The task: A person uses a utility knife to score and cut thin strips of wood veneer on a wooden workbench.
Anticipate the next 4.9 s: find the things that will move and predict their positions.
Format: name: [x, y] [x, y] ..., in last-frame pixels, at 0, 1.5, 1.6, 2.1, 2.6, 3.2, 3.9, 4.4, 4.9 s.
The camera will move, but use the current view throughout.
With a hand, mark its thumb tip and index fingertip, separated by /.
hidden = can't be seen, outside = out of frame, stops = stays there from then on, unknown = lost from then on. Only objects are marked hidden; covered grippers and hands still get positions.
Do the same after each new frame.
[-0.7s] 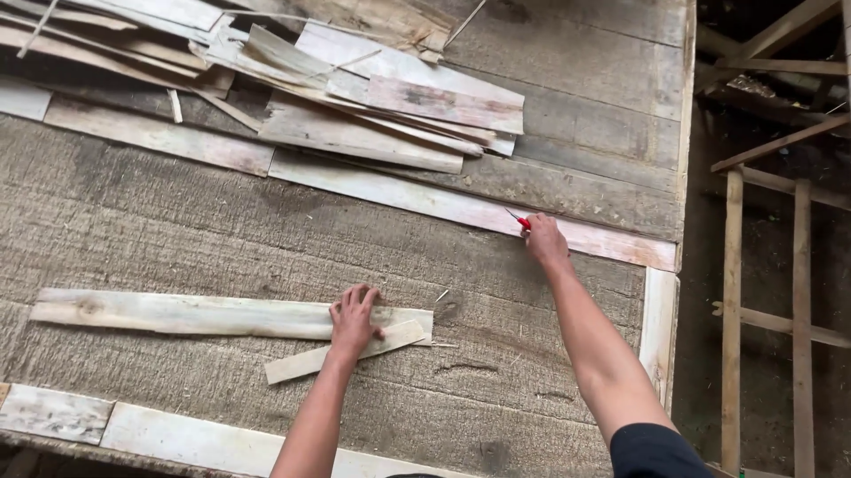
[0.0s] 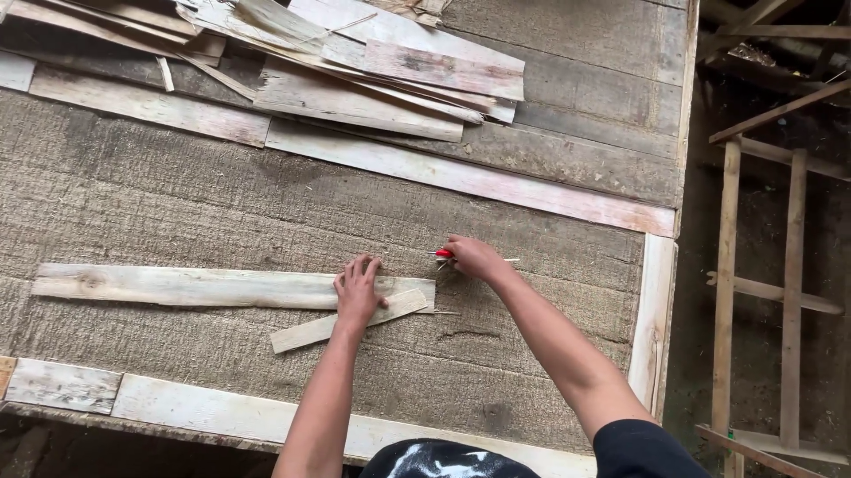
red utility knife: [445, 254] [536, 287] [534, 287] [537, 310] [524, 308] [474, 290] [464, 286] [460, 274] [454, 266]
long pale veneer strip: [231, 288] [231, 288] [231, 288] [231, 288] [231, 288] [236, 286] [246, 277] [243, 268] [246, 267]
short narrow veneer strip: [348, 320] [348, 320] [348, 320] [348, 320] [348, 320] [351, 315] [361, 295] [361, 283] [359, 284]
left hand: [387, 306]/[378, 266] [386, 307]/[380, 280] [386, 307]/[381, 279] [386, 306]/[382, 276] [385, 306]/[380, 276] [385, 298]/[381, 277] [427, 294]/[431, 260] [421, 277]/[436, 254] [421, 276]/[437, 254]
right hand: [451, 268]/[450, 261] [520, 298]/[522, 299] [519, 297]/[522, 302] [521, 318]/[524, 318] [508, 320]/[513, 318] [462, 291]/[459, 295] [455, 288]/[455, 299] [454, 276]/[451, 290] [445, 273]/[445, 285]

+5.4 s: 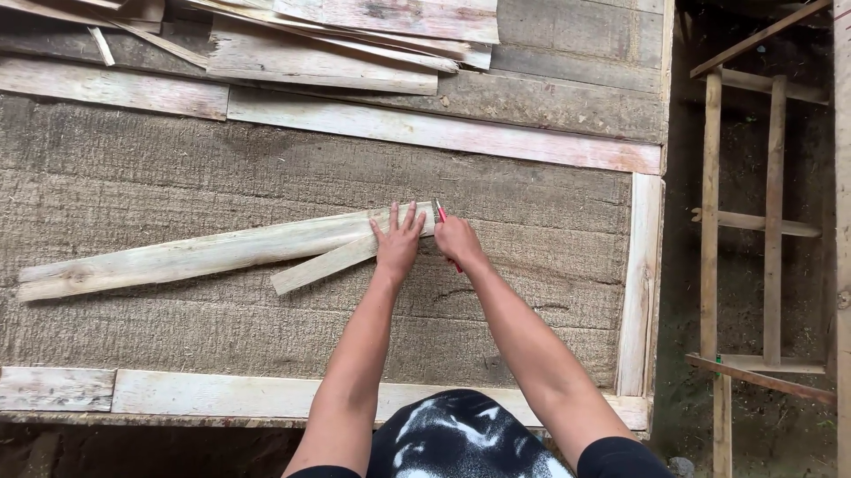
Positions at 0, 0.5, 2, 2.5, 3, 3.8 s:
red utility knife: [445, 228] [442, 227] [449, 259] [475, 278] [484, 294] [507, 313]
long pale veneer strip: [227, 250] [226, 250] [227, 251] [249, 276] [258, 291] [296, 302]
short narrow veneer strip: [347, 255] [345, 256] [346, 255] [359, 286] [361, 310] [381, 283]
left hand: [409, 243]/[424, 218] [409, 241]/[425, 218] [410, 236]/[423, 218] [427, 277]/[437, 238] [442, 298]/[446, 252] [431, 315]/[463, 296]
right hand: [439, 233]/[439, 247] [435, 235]/[437, 246] [442, 269]/[445, 277] [458, 274]/[460, 275] [467, 289]/[468, 289] [489, 306]/[496, 305]

